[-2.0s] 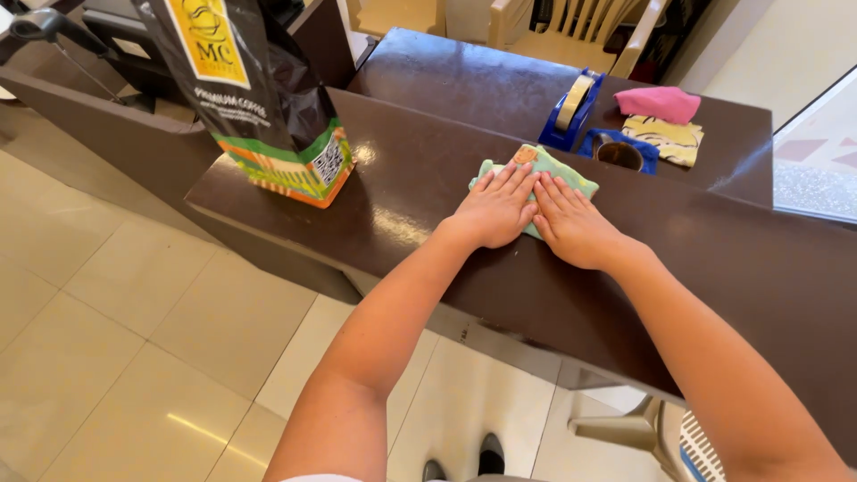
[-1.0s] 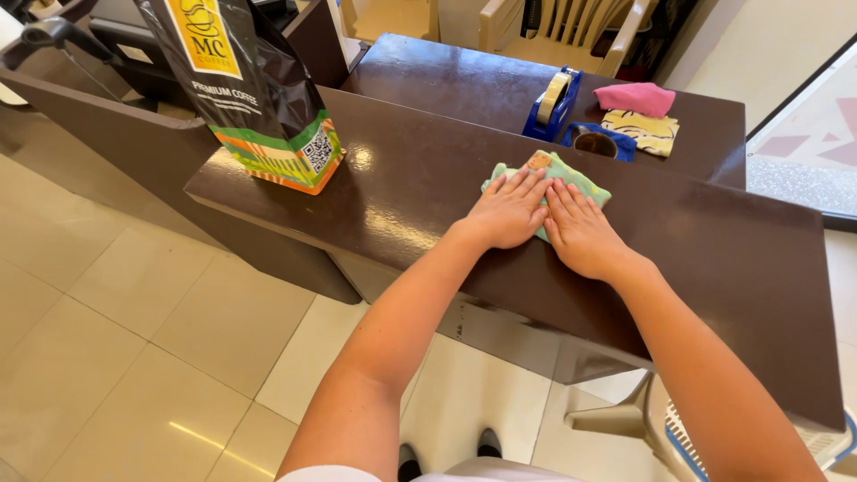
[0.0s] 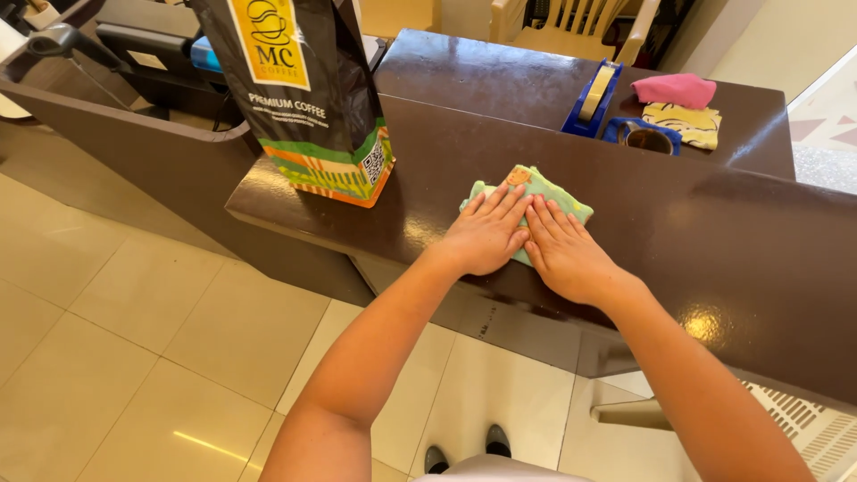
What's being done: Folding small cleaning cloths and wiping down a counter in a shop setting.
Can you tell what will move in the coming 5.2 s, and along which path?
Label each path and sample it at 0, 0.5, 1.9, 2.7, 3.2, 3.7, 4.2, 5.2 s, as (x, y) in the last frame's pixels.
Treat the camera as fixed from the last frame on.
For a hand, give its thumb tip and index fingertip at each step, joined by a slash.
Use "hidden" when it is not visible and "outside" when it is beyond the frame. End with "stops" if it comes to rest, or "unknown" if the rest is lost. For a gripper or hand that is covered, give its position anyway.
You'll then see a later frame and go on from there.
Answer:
green patterned cleaning cloth: (526, 209) (544, 131) (480, 251) (480, 158) (477, 115) (491, 120) (500, 190) (465, 170)
left hand: (525, 232)/(524, 198) (543, 145)/(539, 120) (470, 273)/(479, 236) (482, 182)/(476, 154) (489, 123)/(483, 103) (500, 130)/(497, 110) (498, 212)/(504, 183) (462, 190)/(465, 162)
right hand: (528, 245)/(530, 207) (545, 157)/(548, 128) (479, 281)/(484, 246) (493, 183)/(485, 157) (498, 124)/(493, 105) (510, 135)/(506, 116) (507, 221)/(511, 193) (470, 202)/(475, 171)

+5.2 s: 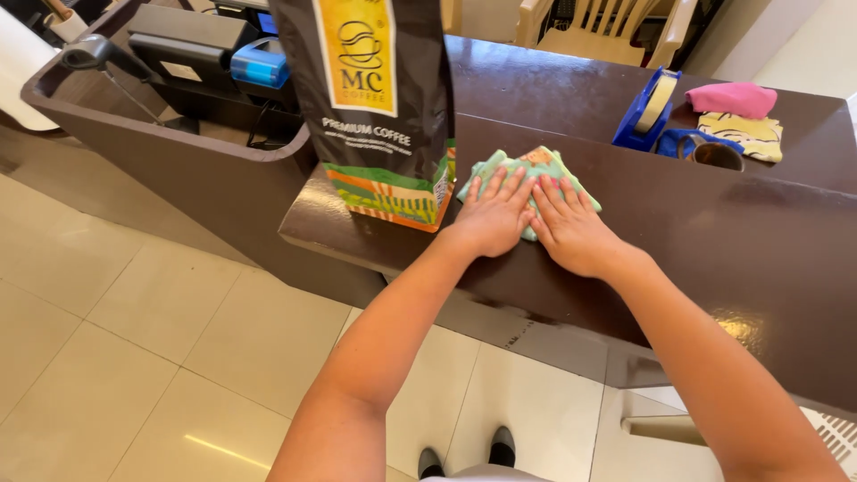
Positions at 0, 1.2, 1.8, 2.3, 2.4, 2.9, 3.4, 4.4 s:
green patterned cleaning cloth: (530, 189) (538, 161) (507, 259) (495, 243) (502, 223) (516, 142) (524, 128) (551, 270)
left hand: (528, 211)/(529, 180) (541, 177)/(532, 152) (507, 287)/(508, 245) (504, 273)/(502, 231) (511, 248)/(507, 213) (523, 159)/(516, 132) (533, 143)/(528, 116) (545, 293)/(560, 257)
right hand: (536, 223)/(538, 189) (548, 186)/(543, 160) (511, 298)/(514, 258) (510, 276)/(507, 242) (518, 252)/(511, 220) (534, 162)/(526, 140) (545, 145)/(540, 125) (571, 308)/(567, 279)

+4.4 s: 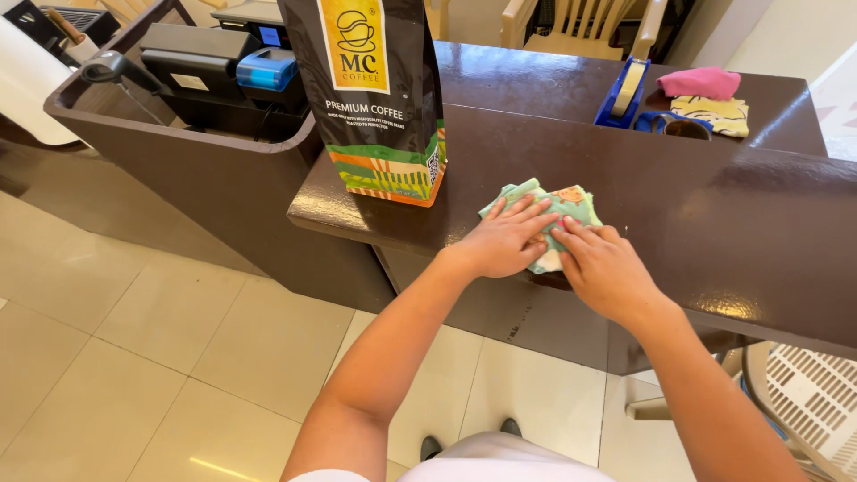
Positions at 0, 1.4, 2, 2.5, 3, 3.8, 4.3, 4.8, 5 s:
green patterned cleaning cloth: (545, 224) (505, 197) stops
black MC premium coffee bag: (371, 84) (375, 84) (412, 82) (416, 80) (426, 60) (685, 67) (726, 74) (721, 80) (721, 79)
left hand: (541, 246)/(553, 215) (355, 165)/(359, 155) (337, 167)/(325, 131) (349, 175)/(346, 125) (345, 173)/(346, 118) (596, 199)/(602, 135) (642, 199)/(642, 136) (649, 201)/(643, 142) (625, 197)/(613, 144)
right hand: (565, 257)/(560, 233) (439, 217)/(452, 167) (385, 188)/(426, 146) (385, 185)/(423, 134) (397, 184)/(437, 137) (666, 224)/(719, 165) (693, 223)/(749, 171) (706, 222)/(762, 172) (723, 221)/(812, 167)

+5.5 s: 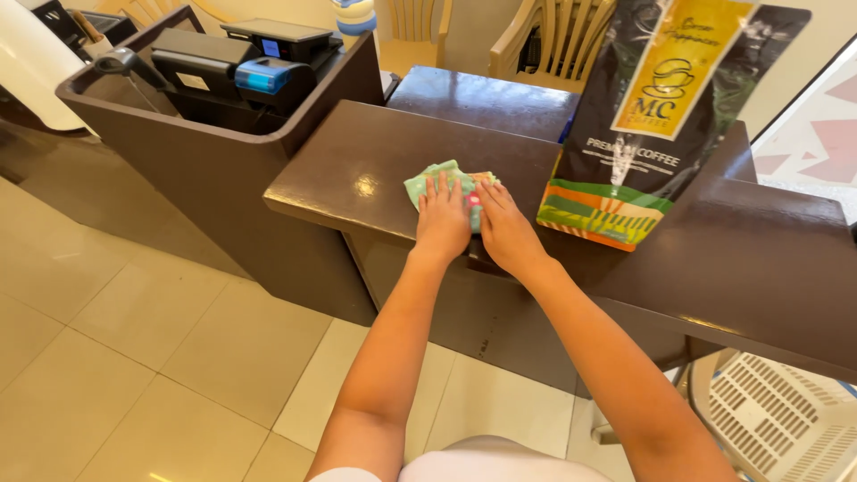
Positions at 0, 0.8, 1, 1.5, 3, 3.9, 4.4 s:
green patterned cleaning cloth: (455, 197) (406, 208) (413, 187) (467, 159) (344, 203) (383, 183) (302, 207)
left hand: (467, 208)/(456, 183) (406, 232)/(411, 206) (413, 208)/(417, 186) (468, 173)/(473, 156) (330, 221)/(338, 197) (371, 200)/(386, 181) (284, 227)/(299, 203)
right hand: (483, 212)/(478, 185) (409, 239)/(416, 207) (415, 216)/(421, 185) (467, 182)/(477, 157) (346, 228)/(357, 204) (382, 208)/(396, 187) (307, 235)/(315, 207)

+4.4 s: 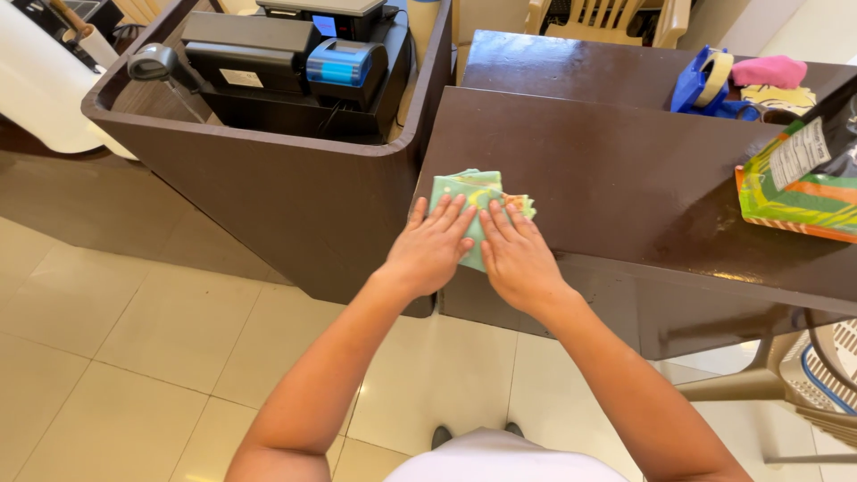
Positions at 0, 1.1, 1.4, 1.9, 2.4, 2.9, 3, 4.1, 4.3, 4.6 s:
green patterned cleaning cloth: (477, 214) (487, 95) (506, 97) (564, 154) (510, 202) (524, 147) (530, 136) (666, 143) (662, 176) (629, 219)
left hand: (470, 243)/(470, 210) (488, 112)/(480, 90) (505, 110)/(500, 89) (557, 171)/(562, 146) (511, 208)/(521, 182) (529, 159)/(525, 130) (534, 147)/(531, 120) (665, 158)/(682, 134) (661, 192)/(680, 166) (628, 235)/(647, 208)
right hand: (486, 247)/(483, 212) (495, 111)/(493, 95) (515, 113)/(513, 97) (566, 180)/(570, 154) (525, 227)/(525, 193) (541, 164)/(542, 138) (548, 152)/(547, 126) (674, 168)/(686, 146) (670, 204)/(682, 179) (636, 251)/(650, 222)

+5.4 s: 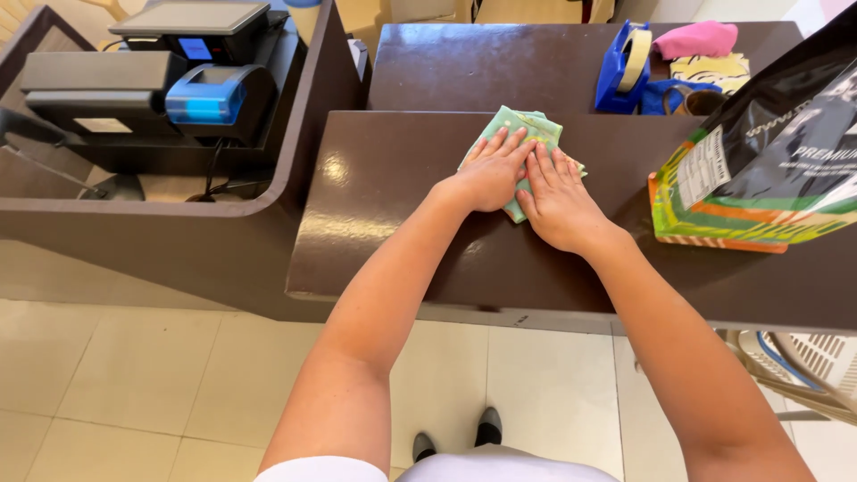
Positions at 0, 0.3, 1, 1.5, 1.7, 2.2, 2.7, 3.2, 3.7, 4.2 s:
green patterned cleaning cloth: (522, 158) (560, 131) (584, 187) (550, 267) (531, 292) (486, 289) (367, 285) (294, 281) (305, 277) (378, 278)
left hand: (521, 172)/(529, 141) (556, 141)/(569, 104) (581, 202)/(601, 171) (555, 286)/(569, 250) (536, 312)/(548, 269) (494, 315)/(491, 276) (375, 311)/(371, 277) (296, 306)/(295, 262) (311, 310)/(306, 269) (387, 307)/(385, 271)
right hand: (518, 193)/(532, 156) (558, 150)/(572, 117) (584, 227)/(599, 188) (549, 317)/(565, 274) (558, 326)/(550, 308) (490, 320)/(490, 290) (376, 311)/(369, 285) (302, 303)/(291, 272) (322, 314)/(311, 278) (398, 309)/(386, 281)

